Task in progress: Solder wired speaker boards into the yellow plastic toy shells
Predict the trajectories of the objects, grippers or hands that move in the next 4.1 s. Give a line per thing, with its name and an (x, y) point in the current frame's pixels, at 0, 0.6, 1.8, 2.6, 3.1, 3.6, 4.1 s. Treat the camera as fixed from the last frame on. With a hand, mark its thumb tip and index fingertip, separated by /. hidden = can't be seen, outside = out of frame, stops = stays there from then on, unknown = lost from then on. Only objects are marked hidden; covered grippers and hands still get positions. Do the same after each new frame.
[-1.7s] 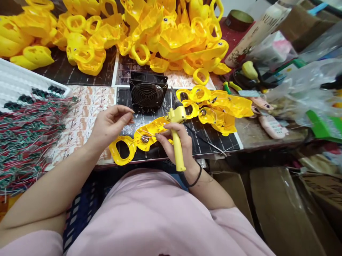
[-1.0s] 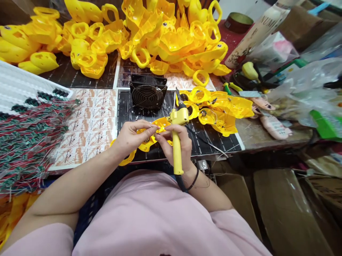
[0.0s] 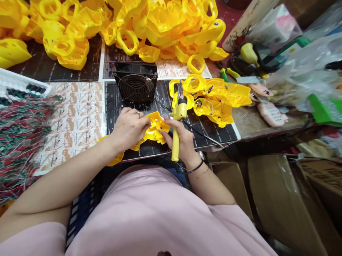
yellow soldering gun: (178, 121) (193, 152) (197, 145) (192, 150) (185, 149) (195, 147) (190, 135)
right hand: (162, 132)/(164, 124) (185, 151)/(191, 138) (186, 146)/(203, 129) (181, 152)/(187, 142) (174, 151)/(183, 153) (179, 149)/(187, 149) (174, 144)/(174, 138)

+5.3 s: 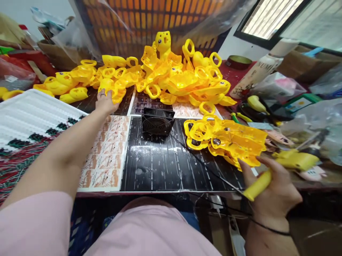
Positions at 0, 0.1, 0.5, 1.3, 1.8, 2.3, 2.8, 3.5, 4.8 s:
yellow soldering gun: (278, 167) (275, 170) (243, 162) (211, 170) (196, 167) (200, 166) (186, 167) (191, 161) (194, 162)
yellow plastic toy shell: (114, 93) (115, 90) (112, 101) (153, 168) stops
small speaker board with wires: hidden hidden hidden hidden (40, 146) outside (161, 166) (163, 164) (160, 173)
left hand: (122, 104)/(112, 92) (122, 100)/(110, 89) (120, 108)/(108, 108) (122, 182)/(122, 174) (43, 147)/(43, 143) outside (158, 167)/(159, 161) (169, 163)/(163, 160) (170, 168)/(161, 165)
right hand: (235, 158)/(255, 155) (235, 160)/(253, 157) (218, 159)/(227, 153) (186, 182)/(198, 167) (177, 181)/(183, 169) (179, 175)/(185, 165) (165, 172)/(171, 168) (168, 166)/(179, 160) (170, 170)/(179, 164)

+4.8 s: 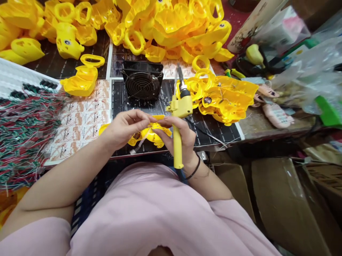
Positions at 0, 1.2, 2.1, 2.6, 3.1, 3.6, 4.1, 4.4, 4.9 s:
yellow soldering gun: (181, 117) (193, 153) (194, 151) (195, 151) (187, 147) (201, 147) (205, 146) (196, 145) (186, 146)
yellow plastic toy shell: (142, 133) (145, 130) (145, 130) (145, 129) (146, 128) (146, 128) (147, 129) (144, 128) (144, 128)
small speaker board with wires: (145, 133) (154, 126) (155, 125) (155, 125) (155, 124) (155, 125) (152, 125) stops
left hand: (154, 124)/(146, 125) (152, 124)/(149, 127) (153, 125)/(149, 126) (153, 124)/(151, 125) (153, 123)/(151, 125) (153, 123)/(151, 125) (151, 121)/(151, 122) (149, 124)/(148, 127) (146, 126)/(144, 128)
right hand: (157, 130)/(165, 121) (182, 152)/(189, 151) (182, 148)/(189, 152) (184, 149)/(192, 153) (178, 145)/(184, 150) (189, 144)/(197, 148) (192, 143)/(209, 127) (185, 144)/(190, 136) (175, 147)/(183, 149)

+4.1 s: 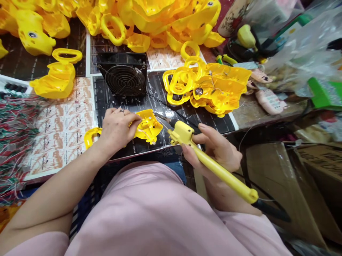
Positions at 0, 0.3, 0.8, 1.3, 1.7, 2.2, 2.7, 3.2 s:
yellow soldering gun: (194, 146) (185, 146) (175, 146) (185, 145) (183, 135) (214, 122) (269, 75) (222, 107)
yellow plastic toy shell: (136, 129) (132, 129) (132, 129) (132, 128) (132, 128) (168, 110) (224, 71) (217, 71)
yellow plastic toy shell: (55, 80) (55, 80) (55, 80) (55, 80) (55, 80) (55, 80) (58, 77) (67, 117)
small speaker board with wires: (141, 124) (139, 126) (139, 126) (139, 126) (138, 126) (161, 111) (218, 70) (212, 70)
left hand: (139, 120)/(139, 121) (137, 124)/(137, 126) (135, 126)/(134, 128) (135, 126)/(133, 128) (135, 126)/(133, 128) (102, 113)/(104, 106) (78, 96)/(60, 79) (93, 137)/(84, 119)
right hand: (182, 143)/(198, 125) (174, 144)/(178, 136) (164, 148)/(172, 150) (168, 146)/(178, 148) (165, 147)/(167, 128) (185, 126)/(190, 122) (229, 77)/(250, 76) (187, 116)/(197, 108)

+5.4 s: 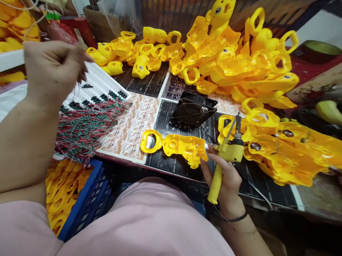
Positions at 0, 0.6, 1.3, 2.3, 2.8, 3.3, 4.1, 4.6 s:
yellow soldering gun: (227, 160) (226, 152) (230, 163) (249, 168) (256, 169) (241, 170) (253, 195) (232, 185)
small speaker board with wires: (84, 84) (189, 145) (192, 147) (190, 161) (181, 144) (179, 148) (192, 145) (192, 146)
left hand: (86, 50)/(92, 65) (186, 146)/(187, 135) (192, 143)/(182, 148) (223, 161)/(203, 154) (221, 125)/(198, 128) (187, 140)/(188, 141) (192, 142)/(189, 143) (191, 142)/(189, 143)
right hand: (200, 161)/(208, 155) (202, 153)/(206, 151) (203, 161)/(206, 158) (212, 163)/(233, 164) (219, 163)/(234, 163) (217, 167)/(222, 166) (236, 188)/(255, 175) (218, 180)/(228, 187)

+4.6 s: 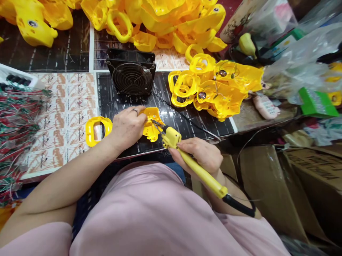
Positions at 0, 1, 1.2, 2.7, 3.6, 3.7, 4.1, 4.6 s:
yellow soldering gun: (182, 148) (201, 142) (198, 141) (190, 146) (232, 122) (286, 108) (285, 83) (281, 70)
yellow plastic toy shell: (137, 125) (138, 125) (138, 126) (136, 127) (185, 103) (226, 84) (230, 74) (226, 78)
small speaker board with wires: (147, 122) (142, 125) (144, 130) (147, 134) (179, 102) (218, 84) (223, 75) (219, 79)
left hand: (144, 119)/(144, 120) (144, 118)/(144, 120) (141, 118)/(140, 117) (141, 122)/(138, 126) (141, 108)/(146, 88) (156, 99)/(161, 78) (191, 56)/(178, 57) (200, 68)/(189, 66)
right hand: (171, 148)/(178, 151) (187, 142)/(212, 123) (185, 141)/(201, 125) (178, 148)/(184, 150) (197, 129)/(209, 121) (228, 117)/(248, 108) (245, 95)/(263, 81) (252, 78)/(266, 62)

